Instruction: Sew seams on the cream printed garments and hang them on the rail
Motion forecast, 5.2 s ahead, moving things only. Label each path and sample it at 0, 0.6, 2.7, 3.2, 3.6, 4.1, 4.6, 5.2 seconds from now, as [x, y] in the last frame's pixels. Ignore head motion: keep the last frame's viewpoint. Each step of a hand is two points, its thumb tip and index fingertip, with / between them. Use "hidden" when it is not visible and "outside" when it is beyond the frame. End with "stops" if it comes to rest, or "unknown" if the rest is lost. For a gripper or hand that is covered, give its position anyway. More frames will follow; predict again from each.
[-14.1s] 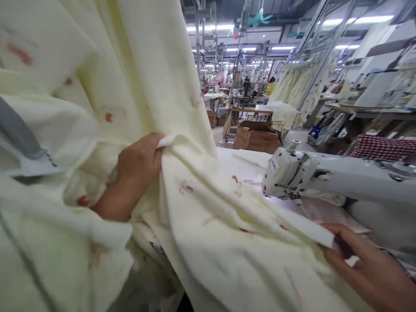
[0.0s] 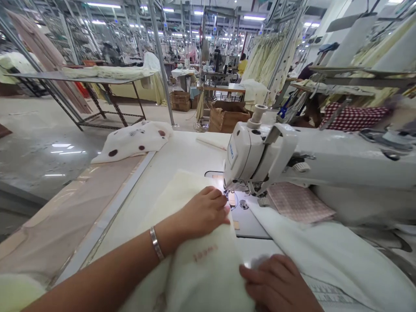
cream printed garment: [195, 256] [178, 219] hidden hidden [112, 286] [160, 255] [167, 244] [172, 254]
left hand: [232, 221]/[228, 212] [229, 252]/[234, 225] unknown

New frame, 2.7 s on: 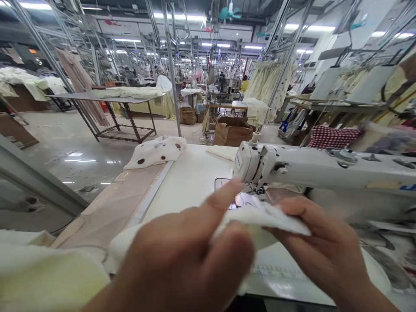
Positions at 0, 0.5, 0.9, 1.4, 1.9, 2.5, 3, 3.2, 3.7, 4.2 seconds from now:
cream printed garment: [250, 227] [203, 242] [176, 232] [187, 235] [191, 228] [194, 236] [198, 230] [200, 231] [188, 213] [191, 207]
left hand: [234, 240]/[236, 242] [223, 173]/[213, 184] [189, 146]/[187, 147] [213, 213]/[218, 215] [233, 208]/[232, 211] [231, 205]/[230, 210] [232, 205]/[232, 208] [232, 203]/[232, 206] [233, 219]/[236, 208] [233, 212]/[236, 205]
right hand: [274, 224]/[274, 218] [237, 263]/[247, 219] unknown

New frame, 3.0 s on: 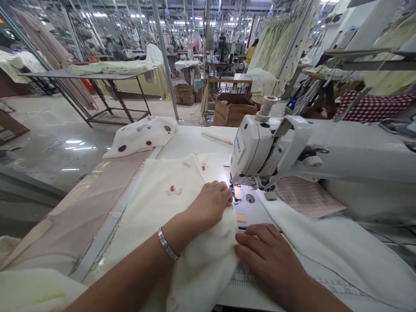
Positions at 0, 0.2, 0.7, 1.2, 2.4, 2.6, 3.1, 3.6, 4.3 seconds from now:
cream printed garment: [185, 234] [188, 235] [175, 212] [178, 205] [184, 207] [161, 216] [142, 205] [142, 207] [156, 209]
left hand: [230, 200]/[229, 203] [230, 197]/[229, 201] [230, 218]/[235, 204] [230, 210]/[235, 200] [228, 237]/[239, 228] [212, 239]/[219, 227] [190, 220]/[194, 196] [203, 221]/[201, 191] [225, 204]/[221, 210]
right hand: [246, 246]/[238, 254] [246, 249]/[239, 258] [248, 241]/[239, 248] [250, 237]/[240, 239] [155, 246]/[151, 226] [164, 187]/[167, 173] [220, 263]/[222, 251] [234, 263]/[234, 261] [236, 221]/[229, 217]

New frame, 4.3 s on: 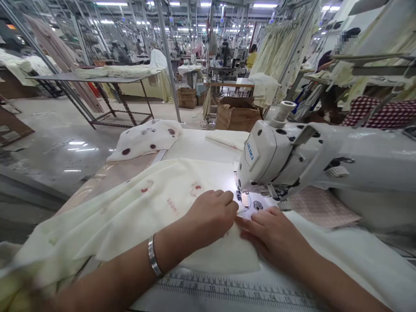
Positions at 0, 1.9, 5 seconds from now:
cream printed garment: [159, 217] [161, 233] [137, 274]
left hand: [232, 212]/[228, 218] [213, 272]/[222, 238] [26, 201]/[42, 204]
right hand: [243, 230]/[236, 226] [245, 207]/[256, 216] [354, 274]/[344, 252]

